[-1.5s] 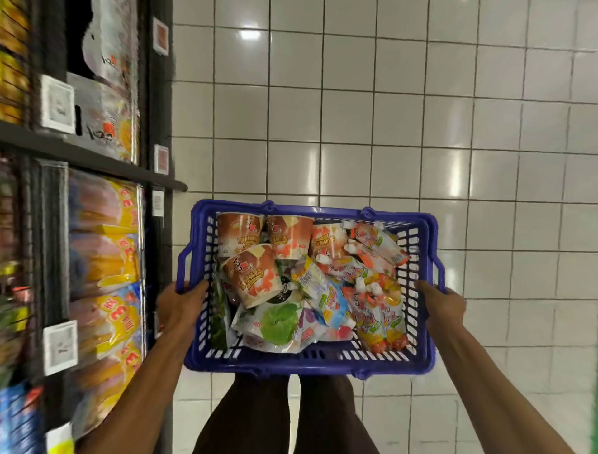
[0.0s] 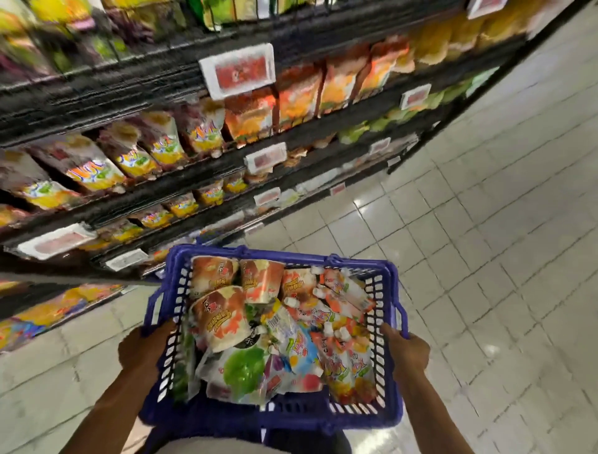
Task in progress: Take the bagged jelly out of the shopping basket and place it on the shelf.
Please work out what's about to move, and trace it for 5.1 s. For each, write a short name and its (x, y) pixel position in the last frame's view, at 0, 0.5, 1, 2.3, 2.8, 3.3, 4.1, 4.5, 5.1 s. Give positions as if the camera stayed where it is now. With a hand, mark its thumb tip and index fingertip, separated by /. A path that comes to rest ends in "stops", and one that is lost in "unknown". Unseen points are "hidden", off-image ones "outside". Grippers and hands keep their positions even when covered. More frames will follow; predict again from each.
blue shopping basket: (276, 337) (267, 309) (255, 304) stops
orange jelly pouch: hidden hidden hidden (286, 302) (254, 284) (153, 287) hidden hidden hidden
orange jelly pouch: hidden hidden hidden hidden (280, 281) (244, 236) hidden hidden hidden
right hand: (382, 324)/(389, 336) (326, 269)/(335, 275) (302, 274)/(309, 276) (290, 292)/(295, 296) (275, 254)/(271, 266) (234, 237)/(239, 215) unknown

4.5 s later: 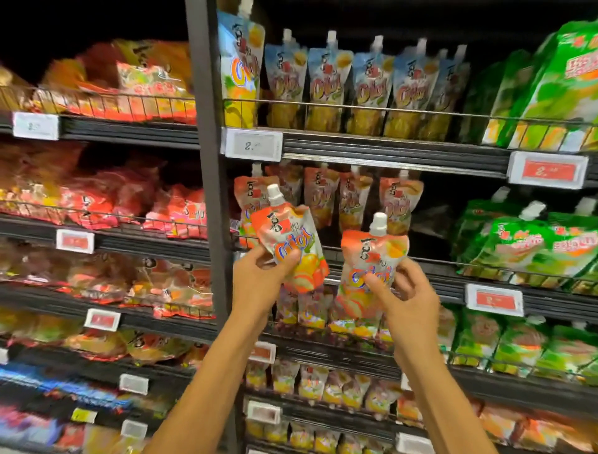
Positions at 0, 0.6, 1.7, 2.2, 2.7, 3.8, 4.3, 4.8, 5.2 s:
orange jelly pouch: (292, 245) (294, 209) (285, 213) stops
orange jelly pouch: (367, 273) (343, 211) (317, 216) hidden hidden hidden hidden (317, 204) (317, 204)
orange jelly pouch: hidden hidden hidden hidden hidden outside outside (313, 358) (325, 260)
orange jelly pouch: hidden hidden hidden hidden hidden outside outside (401, 363) (390, 292)
left hand: (297, 253)/(292, 246) (295, 216)/(287, 212) (283, 240)/(284, 223) (318, 408)/(325, 419) outside outside outside (325, 356)/(317, 335) (331, 259)/(322, 245)
right hand: (365, 276)/(378, 257) (349, 226)/(362, 209) (329, 223)/(338, 220) (381, 405)/(370, 406) outside outside outside (394, 372)/(393, 349) (379, 304)/(388, 288)

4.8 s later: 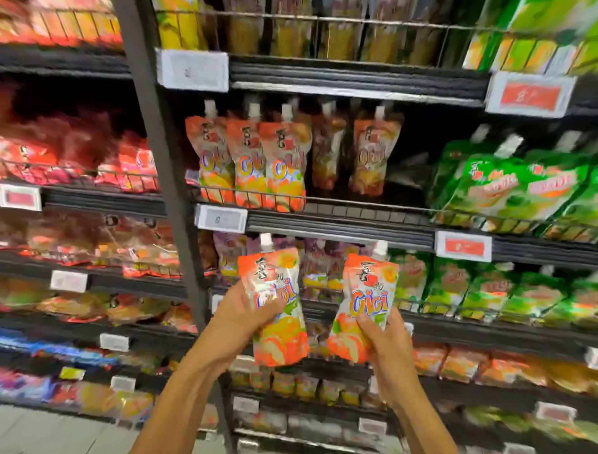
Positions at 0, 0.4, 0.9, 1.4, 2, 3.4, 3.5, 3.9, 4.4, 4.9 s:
orange jelly pouch: (275, 305) (283, 203) (321, 154) (315, 167) (310, 163) stops
orange jelly pouch: (364, 307) (353, 235) (388, 219) (389, 179) (358, 164) hidden hidden hidden hidden hidden
left hand: (286, 302)/(281, 283) (288, 200)/(278, 185) (327, 157)/(311, 139) (318, 166)/(296, 163) (291, 168)/(279, 167) outside outside outside outside outside
right hand: (356, 315)/(359, 295) (341, 248)/(352, 231) (374, 231)/(387, 215) (376, 189)/(397, 176) (358, 168)/(367, 162) unknown

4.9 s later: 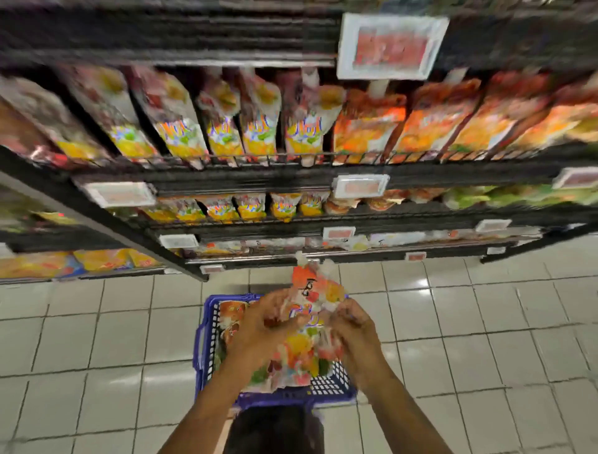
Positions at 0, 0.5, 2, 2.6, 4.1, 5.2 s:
orange jelly pouch: (303, 318) outside hidden hidden hidden hidden
left hand: (307, 318)/(296, 291) outside unknown

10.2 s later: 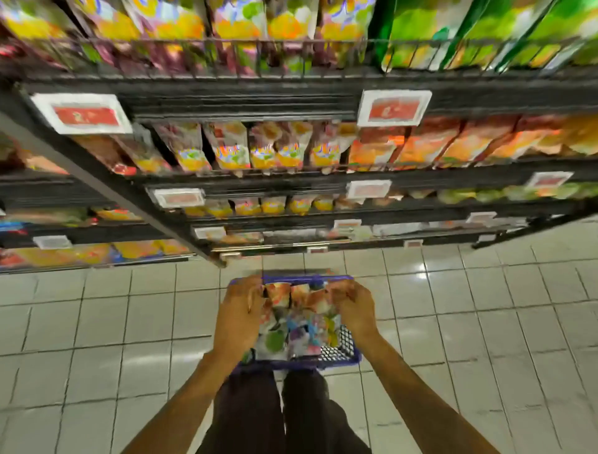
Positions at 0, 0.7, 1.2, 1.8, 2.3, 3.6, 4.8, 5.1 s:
blue and yellow jelly pouch: hidden (293, 323) (298, 318) (256, 271) hidden hidden hidden hidden
blue and yellow jelly pouch: hidden (313, 332) (317, 336) (334, 251) hidden hidden hidden hidden
left hand: (257, 292)/(260, 282) (291, 329)/(291, 333) (300, 322)/(297, 321) (242, 238)/(261, 240) unknown
right hand: (335, 294)/(329, 294) (328, 335)/(323, 324) (321, 331)/(317, 318) (339, 243)/(343, 225) unknown

